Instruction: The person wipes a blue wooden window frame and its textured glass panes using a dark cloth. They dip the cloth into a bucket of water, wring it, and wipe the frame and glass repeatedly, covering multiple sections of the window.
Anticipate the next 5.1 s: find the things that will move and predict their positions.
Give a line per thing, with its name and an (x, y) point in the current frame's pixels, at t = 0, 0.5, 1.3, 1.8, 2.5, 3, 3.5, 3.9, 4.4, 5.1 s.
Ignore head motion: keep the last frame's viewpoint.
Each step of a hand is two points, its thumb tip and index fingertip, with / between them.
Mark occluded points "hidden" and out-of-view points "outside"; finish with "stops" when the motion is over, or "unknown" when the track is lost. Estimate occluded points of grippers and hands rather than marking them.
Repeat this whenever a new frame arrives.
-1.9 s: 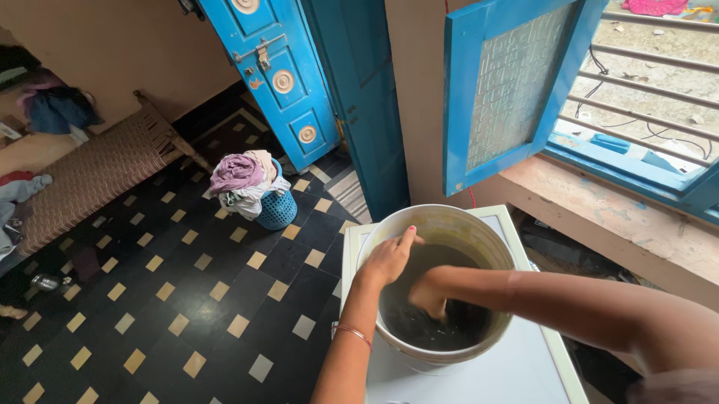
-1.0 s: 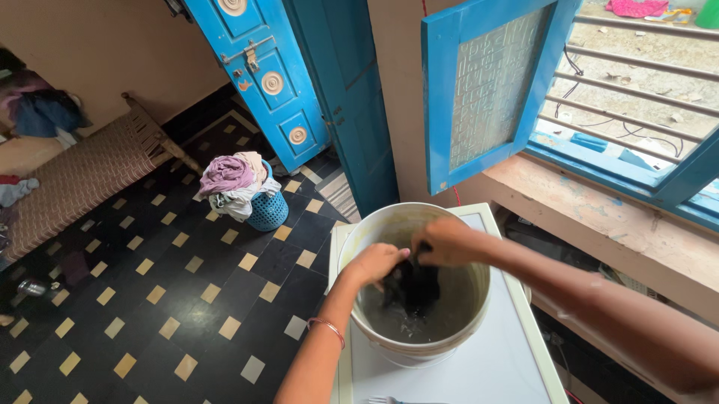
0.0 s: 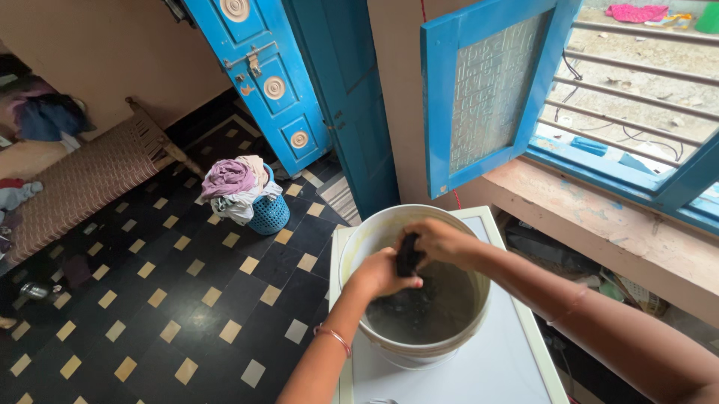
dark cloth: (408, 256) (401, 278) (408, 249) (400, 254) (400, 268) (407, 274) (406, 270) (405, 269) (473, 232) outside
left hand: (417, 286)/(405, 271) (396, 267)/(393, 248) (404, 242)/(408, 233) (411, 275)/(407, 267) (410, 287)/(407, 281) (409, 285)/(397, 282) (402, 286)/(393, 282) (399, 284)/(393, 281) (479, 248)/(471, 210) outside/(696, 175)
right hand: (419, 249)/(398, 248) (429, 263)/(416, 249) (423, 226)/(411, 215) (421, 297)/(398, 236) (426, 298)/(401, 258) (412, 285)/(413, 273) (412, 284)/(413, 276) (412, 283)/(413, 272) (480, 247)/(479, 219) outside

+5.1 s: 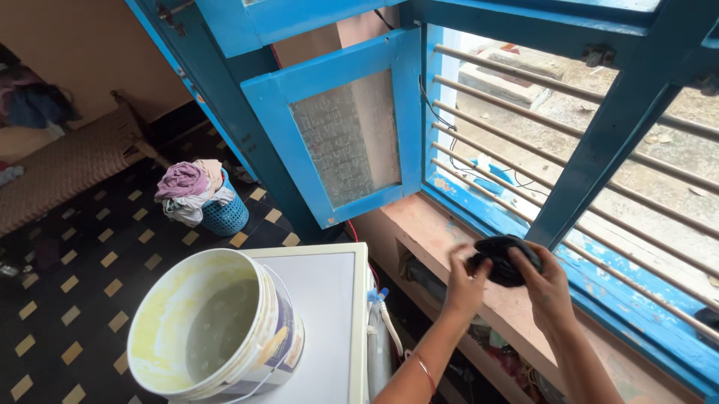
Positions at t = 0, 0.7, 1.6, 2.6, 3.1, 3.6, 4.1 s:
dark cloth: (504, 260) (485, 256) (314, 65) (346, 63) (318, 96) (338, 100) (387, 88)
left hand: (490, 260)/(472, 247) (484, 242)/(479, 239) (241, 76)/(240, 70) (243, 88)/(244, 78) (246, 87)/(243, 78) (249, 83)/(239, 74) (286, 84)/(269, 69)
right hand: (516, 253)/(513, 246) (496, 230)/(488, 236) (308, 73)/(313, 48) (330, 66)/(320, 53) (292, 103)/(274, 87) (311, 95)/(304, 74) (381, 97)/(394, 77)

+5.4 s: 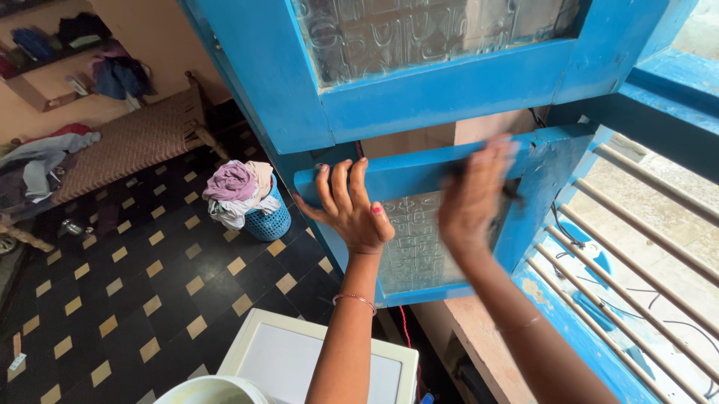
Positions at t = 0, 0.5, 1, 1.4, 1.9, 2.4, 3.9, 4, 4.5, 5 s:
dark cloth: (477, 180) (496, 171) (425, 192) (397, 244) (390, 210) (416, 216) (474, 223) (483, 209) (479, 212) (435, 207)
left hand: (374, 197)/(364, 161) (329, 203)/(303, 188) (299, 206)/(318, 182) (277, 225)/(323, 201) (283, 269)/(311, 229) (322, 254)/(313, 217) (341, 231)/(327, 221) stops
right hand: (452, 176)/(469, 155) (477, 171)/(488, 145) (358, 185)/(346, 162) (365, 252)/(334, 249) (353, 218)/(322, 217) (384, 227)/(357, 227) (476, 206)/(487, 188) (478, 203)/(498, 189) (479, 201)/(488, 186) (438, 219)/(435, 205)

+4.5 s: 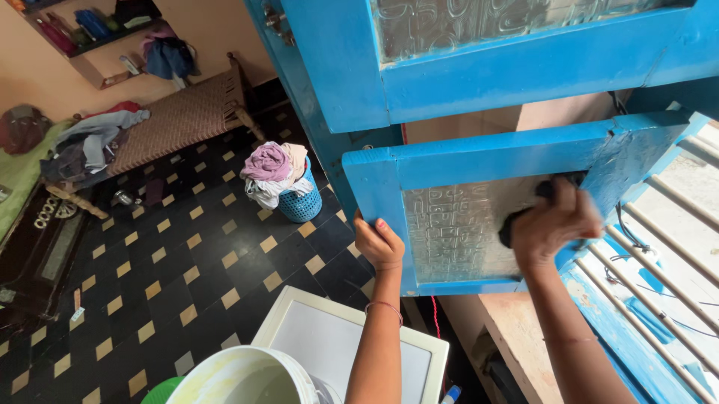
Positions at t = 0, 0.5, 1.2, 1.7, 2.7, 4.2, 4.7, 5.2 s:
dark cloth: (534, 210) (483, 202) (447, 225) (464, 271) (514, 210) (596, 188) (508, 303) (502, 289)
right hand: (534, 197)/(546, 182) (485, 215)/(484, 200) (446, 233)/(436, 228) (447, 283)/(428, 279) (499, 219)/(496, 216) (610, 190)/(627, 179) (531, 288)/(550, 287) (520, 279)/(535, 280)

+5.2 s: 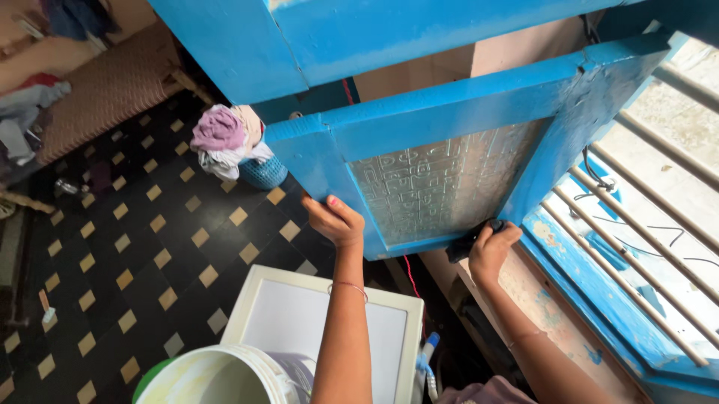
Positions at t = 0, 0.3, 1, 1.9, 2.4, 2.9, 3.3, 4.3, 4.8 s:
dark cloth: (470, 241) (479, 255) (434, 258) (405, 270) (371, 207) (409, 249) (438, 143) (483, 82) (536, 157)
left hand: (331, 196)/(313, 186) (327, 201)/(317, 191) (337, 228)/(336, 216) (338, 235)/(339, 222) (319, 264)/(342, 247) (302, 287)/(325, 266) (335, 195)/(311, 166) (315, 158)/(303, 119) (324, 174)/(306, 132)
right hand: (487, 229)/(501, 228) (499, 229)/(509, 229) (459, 236)/(464, 239) (425, 246)/(422, 250) (319, 214)/(309, 203) (377, 268)/(365, 261) (408, 126)/(392, 111) (510, 99)/(493, 81) (552, 92)/(528, 72)

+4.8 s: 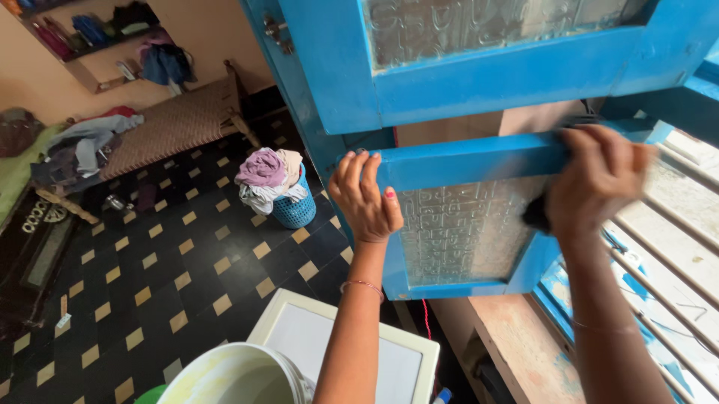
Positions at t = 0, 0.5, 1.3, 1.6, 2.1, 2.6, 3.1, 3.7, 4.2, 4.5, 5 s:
dark cloth: (556, 191) (419, 196) (503, 179) (538, 220) (534, 194) (414, 178) (554, 208) (476, 306) (539, 376) outside outside
left hand: (386, 187)/(375, 155) (381, 187)/(370, 153) (381, 183)/(368, 154) (385, 182)/(369, 157) (398, 192)/(372, 164) (400, 191)/(370, 167) (398, 192)/(368, 173) (411, 218)/(382, 201) (543, 351)/(530, 313) (624, 386)/(625, 358) outside
right hand: (570, 143)/(552, 127) (426, 174)/(410, 150) (518, 143)/(540, 137) (592, 198)/(631, 179) (590, 162)/(629, 142) (410, 172)/(401, 150) (557, 196)/(581, 195) (495, 273)/(504, 282) (536, 336)/(526, 343) (654, 394)/(646, 384) outside

